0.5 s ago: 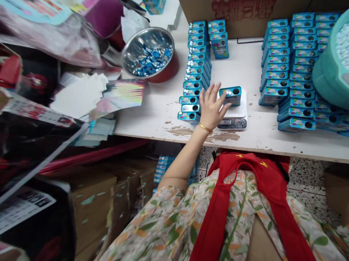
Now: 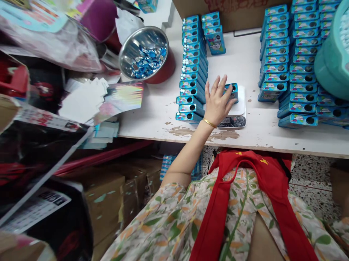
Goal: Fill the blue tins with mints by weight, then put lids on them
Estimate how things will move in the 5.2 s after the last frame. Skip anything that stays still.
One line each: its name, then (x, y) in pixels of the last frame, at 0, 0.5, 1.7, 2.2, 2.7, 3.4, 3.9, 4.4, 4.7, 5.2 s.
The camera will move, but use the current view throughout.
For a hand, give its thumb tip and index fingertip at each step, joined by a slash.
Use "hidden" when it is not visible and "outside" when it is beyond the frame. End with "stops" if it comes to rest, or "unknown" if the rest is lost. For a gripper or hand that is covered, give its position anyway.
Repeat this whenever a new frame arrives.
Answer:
blue mint tin: (230, 92) (264, 96) (273, 97) stops
blue mint tin: (215, 41) (215, 41) (231, 91) (228, 92) (228, 92) (228, 92) (236, 95) (232, 100) (229, 95) (229, 94)
handful of white mints: hidden hidden hidden hidden (278, 72) (250, 94) (246, 103) (244, 110) (249, 112) (257, 124)
left hand: (235, 100)/(233, 86) (262, 102)/(265, 90) (232, 92)/(231, 90) (220, 117)/(220, 114) (217, 129)/(217, 128) (222, 117)/(213, 105) (233, 102)/(234, 96) (227, 106)/(227, 99) (232, 100)/(225, 90) (249, 131)/(254, 125)

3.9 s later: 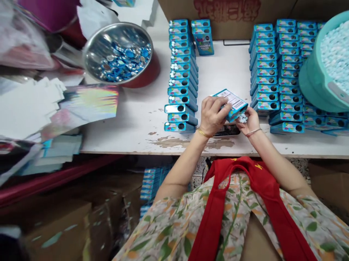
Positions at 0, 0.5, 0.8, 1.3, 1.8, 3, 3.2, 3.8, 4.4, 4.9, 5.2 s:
blue mint tin: (231, 104) (227, 109) (224, 104) stops
handful of white mints: (242, 113) (239, 119) (244, 121) (252, 132) (259, 136) (248, 134) (250, 140) (250, 148) (247, 141) (245, 144) (245, 148)
left hand: (228, 111)/(229, 105) (222, 115)/(222, 108) (226, 108)/(219, 99) (245, 139)/(249, 133) (256, 137)/(256, 137) (233, 104)/(233, 100) (249, 133)/(248, 126) (249, 142)/(248, 142) (231, 108)/(231, 102) (227, 114)/(225, 95) (245, 141)/(245, 139)

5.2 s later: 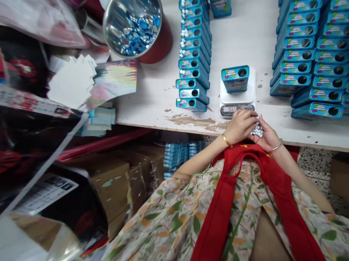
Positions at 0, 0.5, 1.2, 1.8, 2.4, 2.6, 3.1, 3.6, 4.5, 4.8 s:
blue mint tin: (236, 78) (236, 78) (255, 86) (290, 95) stops
blue mint tin: (221, 7) (221, 7) (221, 7) (228, 19) (237, 32) (241, 74) (239, 76) stops
handful of white mints: (257, 131) (260, 135) (267, 136) (266, 137) (267, 134) (267, 136) (282, 137) (275, 142) (261, 120) (261, 122)
left hand: (258, 124)/(258, 122) (261, 129)/(259, 129) (255, 90)/(258, 75) (265, 9)/outside (245, 35)/(232, 36) (243, 73)/(241, 72) (282, 139)/(281, 133) (272, 138)/(273, 136) (247, 66)/(245, 68) (241, 67)/(240, 63)
right hand: (257, 114)/(251, 116) (259, 120)/(252, 122) (266, 121)/(262, 127) (266, 123)/(258, 130) (265, 123)/(262, 129) (263, 127)/(261, 128) (279, 127)/(279, 124) (274, 129)/(271, 126) (259, 111)/(255, 109) (260, 111)/(255, 111)

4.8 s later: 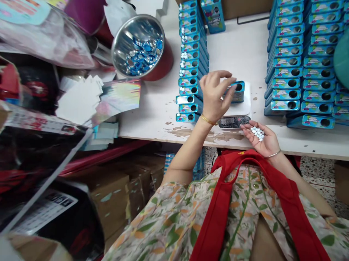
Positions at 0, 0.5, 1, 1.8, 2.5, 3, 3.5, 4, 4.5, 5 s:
handful of white mints: (257, 133) (262, 137) (257, 135) (257, 133) (253, 121) (260, 128) (268, 140) (268, 141) (267, 139) (262, 141)
left hand: (235, 86)/(234, 81) (208, 105)/(214, 99) (231, 112)/(233, 104) (252, 129)/(255, 128) (241, 87)/(242, 85) (238, 85)/(238, 82) (220, 68)/(223, 65) (227, 80)/(230, 83) (258, 133)/(259, 132) (255, 137)/(258, 135)
right hand: (256, 123)/(252, 123) (259, 130)/(255, 127) (256, 127)/(251, 125) (255, 120)/(254, 118) (252, 108)/(248, 105) (259, 117)/(255, 114) (266, 132)/(261, 128) (268, 132)/(259, 132) (265, 127)/(257, 124) (259, 130)/(255, 126)

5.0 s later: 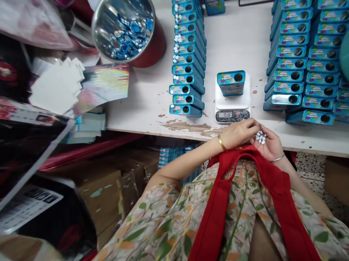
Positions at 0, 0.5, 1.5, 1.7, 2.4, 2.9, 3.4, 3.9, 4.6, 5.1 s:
blue mint tin: (231, 83) (231, 83) (231, 83) (231, 83) (231, 83) (231, 85) (233, 106) (234, 83) (234, 83) (277, 118)
handful of white mints: (261, 137) (260, 129) (268, 130) (267, 130) (263, 129) (262, 128) (257, 133) (257, 133) (254, 134) (272, 143)
left hand: (254, 133)/(257, 131) (240, 75)/(242, 77) (220, 75)/(224, 68) (217, 80)/(220, 76) (260, 124)/(259, 125) (230, 95)/(225, 79) (233, 112)/(231, 99) (216, 70)/(220, 66) (247, 116)/(248, 103) (268, 124)/(277, 110)
right hand: (258, 126)/(254, 121) (257, 118)/(250, 115) (266, 123)/(256, 126) (266, 123)/(256, 125) (260, 117)/(252, 118) (259, 120)/(254, 117) (253, 124)/(246, 122) (253, 122)/(248, 122) (252, 123)/(247, 123) (269, 133)/(267, 134)

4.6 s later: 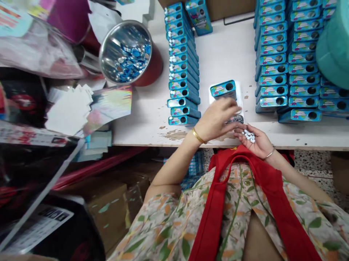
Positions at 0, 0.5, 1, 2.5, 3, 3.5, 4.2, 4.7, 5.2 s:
blue mint tin: (224, 91) (267, 118) (274, 113) stops
handful of white mints: (249, 136) (267, 142) (271, 139) (260, 147) (254, 137) (245, 117) (255, 135) (251, 139) (248, 134)
left hand: (237, 120)/(237, 108) (259, 125)/(266, 111) (233, 24)/(225, 11) (258, 144)/(257, 142) (249, 133)/(250, 131) (227, 93)/(229, 94) (253, 136)/(254, 135) (248, 136)/(250, 134) (243, 130)/(247, 128)
right hand: (245, 125)/(240, 126) (263, 133)/(261, 135) (268, 131)/(263, 133) (257, 133)/(254, 133) (251, 125)/(249, 123) (243, 101)/(237, 97) (252, 118)/(244, 118) (247, 125)/(244, 124) (245, 117)/(243, 116)

